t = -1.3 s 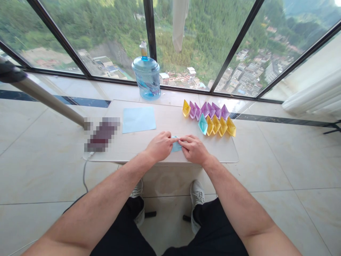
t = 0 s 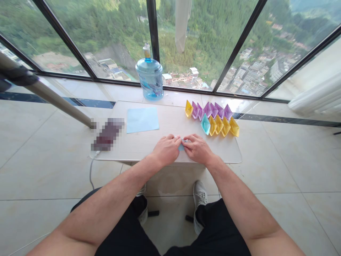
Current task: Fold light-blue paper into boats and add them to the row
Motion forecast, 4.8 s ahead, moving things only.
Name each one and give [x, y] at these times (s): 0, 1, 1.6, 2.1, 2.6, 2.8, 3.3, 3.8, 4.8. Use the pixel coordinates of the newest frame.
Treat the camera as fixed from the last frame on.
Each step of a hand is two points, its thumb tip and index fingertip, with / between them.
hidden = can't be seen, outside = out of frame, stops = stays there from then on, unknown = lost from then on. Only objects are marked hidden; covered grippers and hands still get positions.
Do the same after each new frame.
folded light-blue paper: [182, 146] [183, 147] [184, 145] [178, 143] [179, 147] [178, 147] [179, 142] [179, 137] [178, 137]
left hand: [177, 148]/[182, 142] [181, 147]/[180, 141] [181, 147]/[179, 142] [172, 141]/[170, 144] [174, 145]/[173, 147] [173, 149]/[173, 150] [175, 156]/[180, 150] [180, 154]/[182, 143] [180, 154]/[183, 140]
right hand: [185, 147]/[180, 145] [184, 144]/[180, 137] [191, 139]/[189, 135] [179, 156]/[175, 150] [185, 162]/[179, 156] [183, 160]/[181, 157] [191, 144]/[187, 145] [187, 135]/[186, 134] [186, 136]/[186, 134]

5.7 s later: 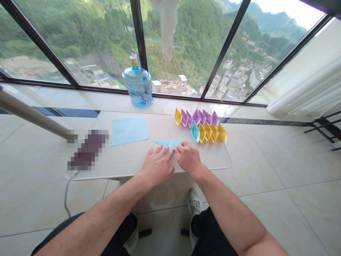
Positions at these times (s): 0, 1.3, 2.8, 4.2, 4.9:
folded light-blue paper: [170, 146] [170, 146] [169, 152] [168, 158] [168, 160]
left hand: [171, 164]/[174, 150] [169, 157]/[174, 150] [167, 155]/[165, 145] [160, 153]/[163, 154] [164, 156]/[166, 154]

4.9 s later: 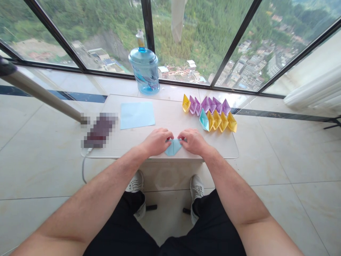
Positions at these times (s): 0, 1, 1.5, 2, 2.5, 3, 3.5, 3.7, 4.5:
left hand: [170, 142]/[172, 141] [169, 141]/[173, 135] [165, 136]/[169, 137] [163, 134]/[165, 136] [172, 140]/[174, 137] [172, 137]/[174, 137] [174, 146]/[175, 137] stops
right hand: [182, 141]/[179, 140] [179, 140]/[177, 134] [183, 136]/[181, 137] [186, 134]/[182, 136] [180, 138]/[179, 137] [180, 136]/[179, 137] [181, 144]/[178, 137] stops

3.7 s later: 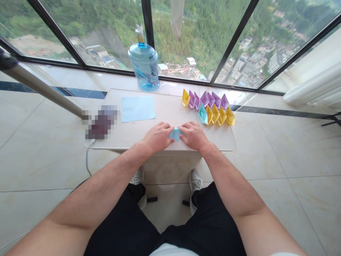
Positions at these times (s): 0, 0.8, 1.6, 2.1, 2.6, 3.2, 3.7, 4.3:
left hand: [173, 140]/[175, 129] [172, 140]/[172, 130] [173, 140]/[170, 132] [172, 140]/[167, 130] [171, 139]/[171, 129] [171, 139]/[163, 127] [174, 139]/[172, 127] [173, 136]/[171, 131]
right hand: [180, 136]/[177, 128] [180, 136]/[180, 134] [181, 137]/[179, 130] [183, 137]/[189, 130] [175, 139]/[174, 130] [175, 139]/[181, 130] [179, 135]/[178, 124] [176, 136]/[174, 130]

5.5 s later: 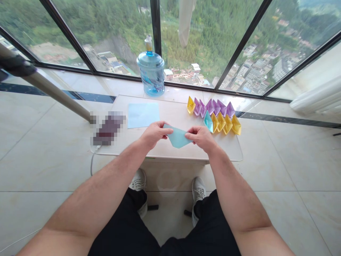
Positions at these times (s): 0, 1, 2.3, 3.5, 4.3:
folded light-blue paper: [178, 137] [178, 130] [177, 131] [177, 137] [177, 138]
left hand: [175, 131]/[172, 130] [171, 125]/[169, 123] [173, 124]/[166, 119] [178, 133]/[178, 133] [179, 135]/[176, 135]
right hand: [185, 135]/[187, 137] [188, 127]/[186, 125] [187, 130]/[186, 129] [179, 133]/[181, 130] [184, 132]/[183, 129]

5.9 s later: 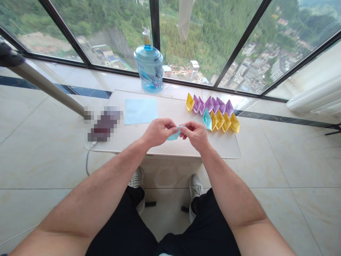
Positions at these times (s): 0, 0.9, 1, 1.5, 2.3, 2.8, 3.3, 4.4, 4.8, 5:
folded light-blue paper: [174, 134] [176, 132] [176, 132] [177, 132] [180, 127] [179, 125] [177, 130] [174, 134] [163, 122] [167, 128]
left hand: [179, 129]/[176, 131] [179, 130]/[175, 131] [179, 129]/[175, 131] [177, 131]/[175, 131] [176, 124]/[172, 126] [173, 123]/[170, 121] [177, 129]/[176, 126] [180, 128]/[176, 128] [160, 113]/[156, 114] [167, 118]/[163, 119]
right hand: [179, 127]/[179, 129] [182, 124]/[184, 128] [182, 124]/[184, 128] [182, 125]/[183, 126] [190, 121]/[190, 122] [190, 121]/[190, 122] [179, 129]/[178, 131] [174, 130]/[177, 135] [182, 131]/[185, 136] [181, 129]/[182, 130]

